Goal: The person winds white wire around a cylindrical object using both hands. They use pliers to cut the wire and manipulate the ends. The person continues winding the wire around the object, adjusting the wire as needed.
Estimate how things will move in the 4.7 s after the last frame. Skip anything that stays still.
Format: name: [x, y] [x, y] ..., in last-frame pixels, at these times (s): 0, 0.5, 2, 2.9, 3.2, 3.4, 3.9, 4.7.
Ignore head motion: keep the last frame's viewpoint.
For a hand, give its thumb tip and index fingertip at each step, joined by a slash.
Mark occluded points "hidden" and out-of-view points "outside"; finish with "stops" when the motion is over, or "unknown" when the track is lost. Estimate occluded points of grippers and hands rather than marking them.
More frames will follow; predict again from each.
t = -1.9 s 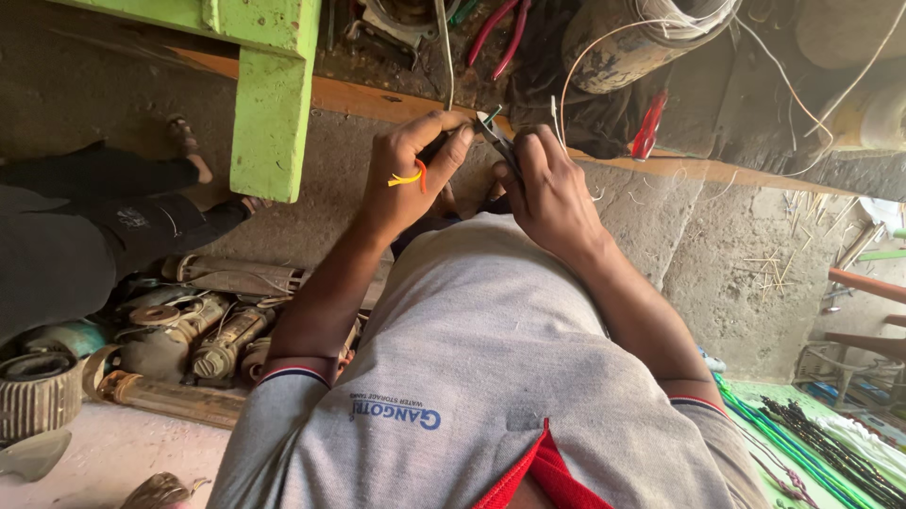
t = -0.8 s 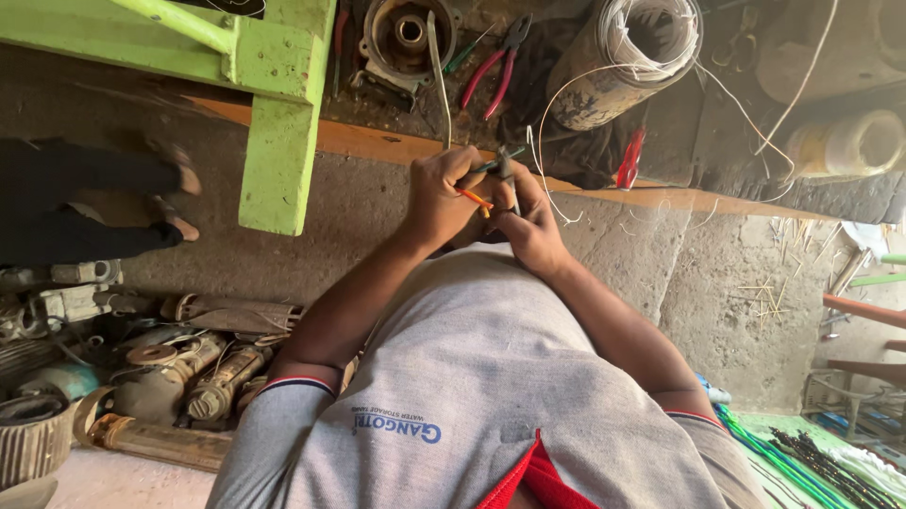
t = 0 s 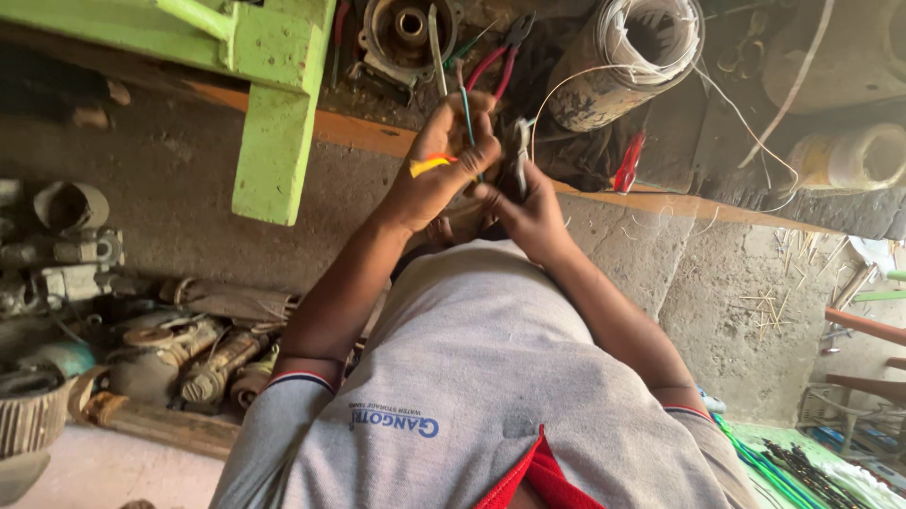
grey cable with red, yellow and blue leads: [450, 127] [425, 134] [373, 154] [338, 191] [342, 186] stops
dark-handled wire cutters: [520, 156] [499, 145] [453, 183] [450, 170] [447, 175] [450, 180] [484, 148] [454, 184]
left hand: [492, 148]/[489, 108] [431, 142]/[435, 133] [390, 164]/[387, 157] [404, 189]/[404, 166] [401, 174]/[407, 165] [411, 177]/[408, 171] [401, 180]/[400, 183] [438, 191]/[421, 176]
right hand: [480, 187]/[485, 169] [472, 171]/[463, 157] [442, 207]/[438, 201] [444, 182]/[454, 174] [438, 190]/[447, 191] [437, 190]/[452, 187] [463, 162]/[481, 166] [451, 197]/[451, 176]

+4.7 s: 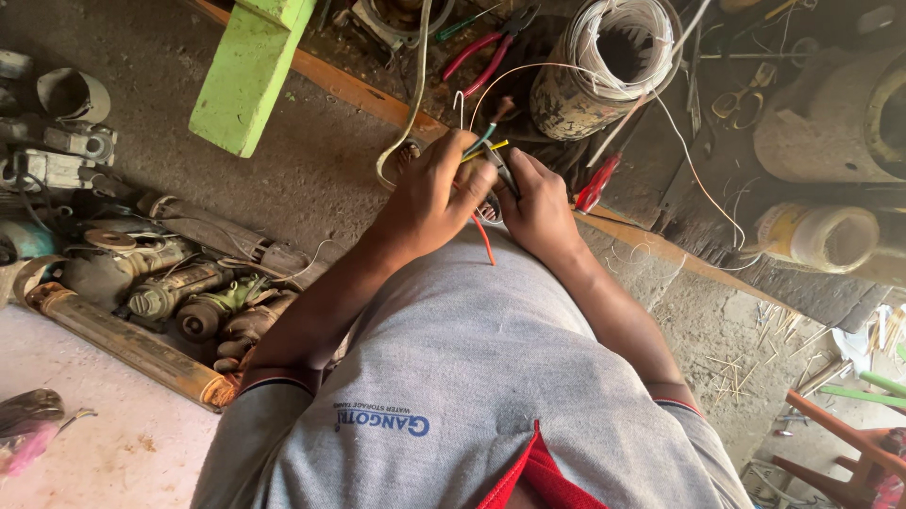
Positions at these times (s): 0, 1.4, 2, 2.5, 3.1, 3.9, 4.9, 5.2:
grey cable with red, yellow and blue leads: [403, 137] [424, 129] [428, 114] [421, 125] [431, 109] [439, 109] [433, 107] [435, 115]
dark-handled wire cutters: [501, 168] [534, 152] [510, 161] [501, 159] [501, 159] [507, 155] [491, 163] [494, 166]
left hand: [492, 169]/[476, 151] [464, 147]/[483, 151] [472, 141]/[472, 150] [483, 148]/[476, 142] [474, 140]/[473, 147] [477, 143]/[483, 146] [470, 147]/[464, 133] [507, 198]/[471, 132]
right hand: [494, 181]/[499, 160] [491, 168]/[495, 148] [504, 185]/[505, 166] [487, 174]/[499, 152] [492, 185]/[486, 178] [495, 170]/[497, 170] [490, 181]/[495, 146] [491, 186]/[487, 159]

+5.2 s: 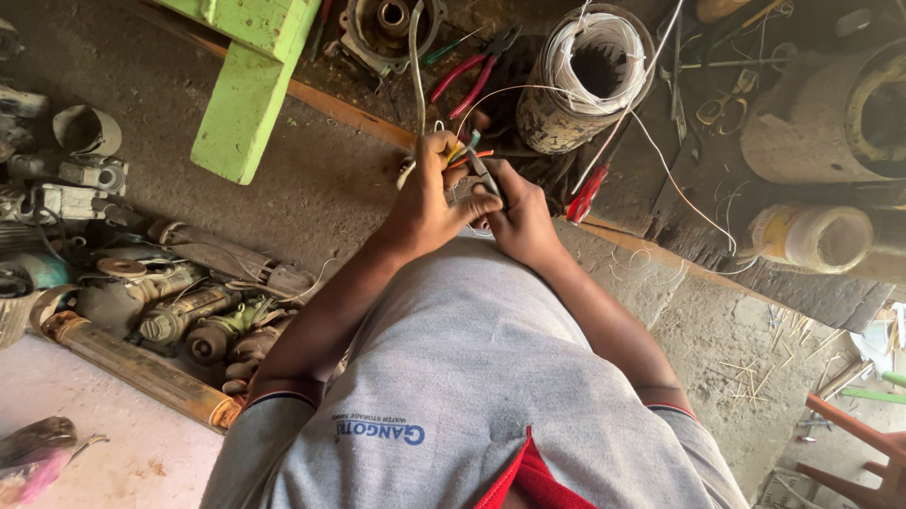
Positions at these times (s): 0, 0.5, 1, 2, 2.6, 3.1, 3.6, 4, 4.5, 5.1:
grey cable with red, yellow and blue leads: [420, 130] [405, 132] [421, 99] [428, 125] [443, 156] [457, 118] [446, 118] [409, 69] [384, 72] [377, 83]
dark-handled wire cutters: [483, 175] [487, 182] [527, 155] hidden hidden hidden hidden hidden hidden hidden
left hand: [494, 206]/[456, 144] [473, 171]/[451, 157] [474, 143]/[443, 118] [473, 173]/[457, 168] [501, 205]/[491, 197] [435, 137]/[455, 137] [463, 152]/[494, 139] [399, 94]/[427, 79] [385, 102]/[406, 83] [371, 117]/[389, 97]
right hand: [481, 195]/[476, 170] [484, 218]/[470, 172] [513, 190]/[516, 142] [534, 168]/[540, 128] [511, 180]/[530, 184] [557, 196]/[567, 195] [519, 181]/[525, 117] [582, 186]/[589, 174] [573, 186]/[576, 164] [574, 187]/[581, 164]

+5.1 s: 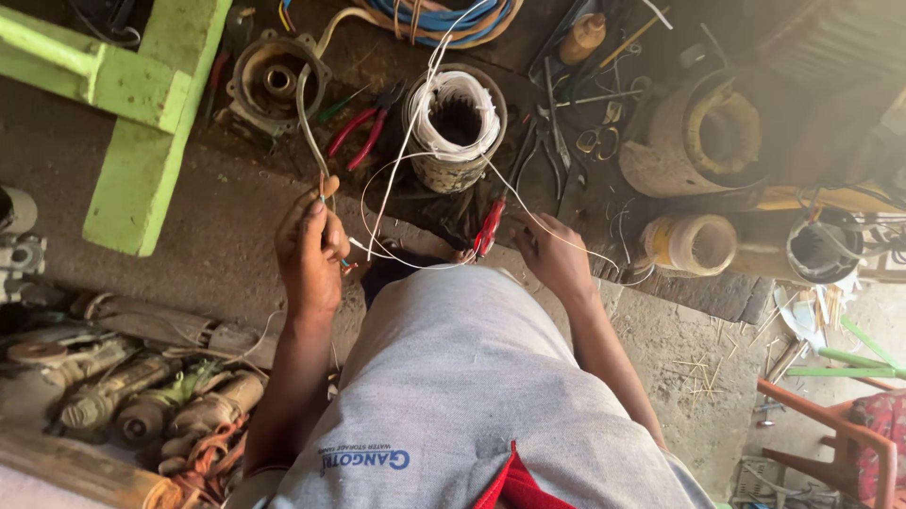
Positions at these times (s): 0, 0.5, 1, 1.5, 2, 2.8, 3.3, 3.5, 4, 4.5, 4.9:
grey cable with red, yellow and blue leads: [321, 173] [334, 161] [339, 156] [313, 167] [310, 177] [354, 203] [358, 201] [362, 203] [355, 207] [362, 204] [367, 193]
thin scraping blade: hidden hidden hidden hidden [642, 187] [536, 189] [481, 189] [461, 190] hidden hidden hidden
left hand: [320, 204]/[334, 182] [328, 185]/[348, 168] [329, 186]/[348, 169] [314, 193]/[330, 173] [347, 191]/[365, 171] [414, 225]/[429, 197] [419, 224]/[437, 198] [419, 219]/[441, 194] [414, 220]/[439, 192] [421, 219]/[444, 186] [420, 216]/[447, 188]
right hand: [515, 234]/[518, 213] [527, 206]/[522, 186] [660, 199]/[620, 203] outside [626, 182]/[614, 168] [449, 198]/[445, 189] [449, 208]/[431, 185] [471, 185]/[460, 175] [472, 185]/[461, 168] [477, 187]/[465, 168] [457, 201]/[438, 192]

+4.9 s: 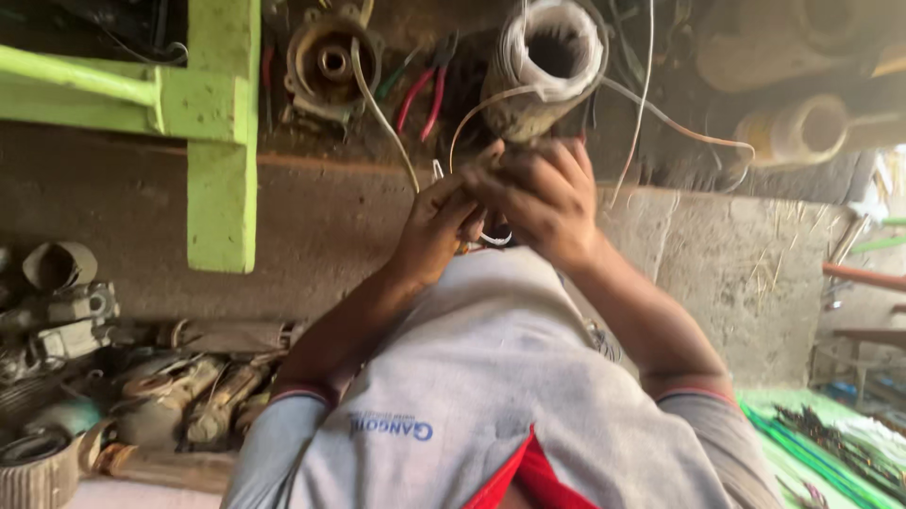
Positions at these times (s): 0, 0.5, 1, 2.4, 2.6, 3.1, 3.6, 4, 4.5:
right hand: [508, 170]/[489, 165] [504, 167]/[491, 163] [530, 135]/[528, 121] [518, 183]/[513, 169] [533, 140]/[519, 118] [527, 156]/[508, 134] [519, 172]/[507, 154] [531, 148]/[525, 133] [526, 148]/[522, 124]

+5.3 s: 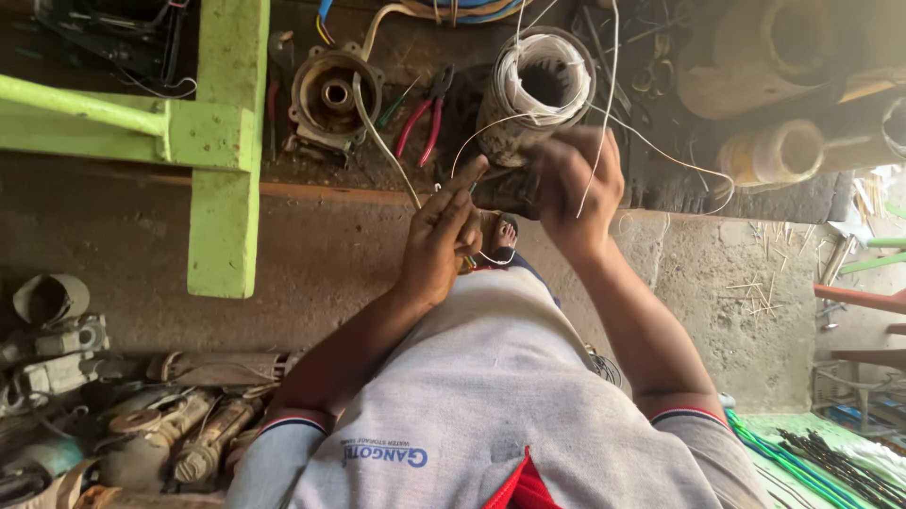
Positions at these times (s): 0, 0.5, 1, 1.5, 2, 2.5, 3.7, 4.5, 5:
grey cable with red, yellow and blue leads: [415, 197] [418, 191] [417, 187] [416, 184] [411, 188] [412, 188] [413, 183] [375, 185] [361, 207]
thin scraping blade: [503, 173] hidden hidden hidden hidden hidden hidden [480, 177] [473, 201]
left hand: [467, 186]/[484, 148] [456, 176]/[492, 157] [482, 190]/[490, 159] [479, 198]/[494, 183] [473, 192]/[485, 160] [475, 191]/[484, 155] [469, 192]/[487, 160] [463, 187]/[467, 190] [462, 215]/[456, 199]
right hand: [520, 157]/[515, 139] [547, 150]/[531, 122] [517, 166]/[502, 145] [500, 189]/[493, 173] [511, 166]/[503, 155] [510, 161]/[508, 145] [517, 170]/[509, 152] [504, 189]/[484, 162] [473, 190]/[479, 197]

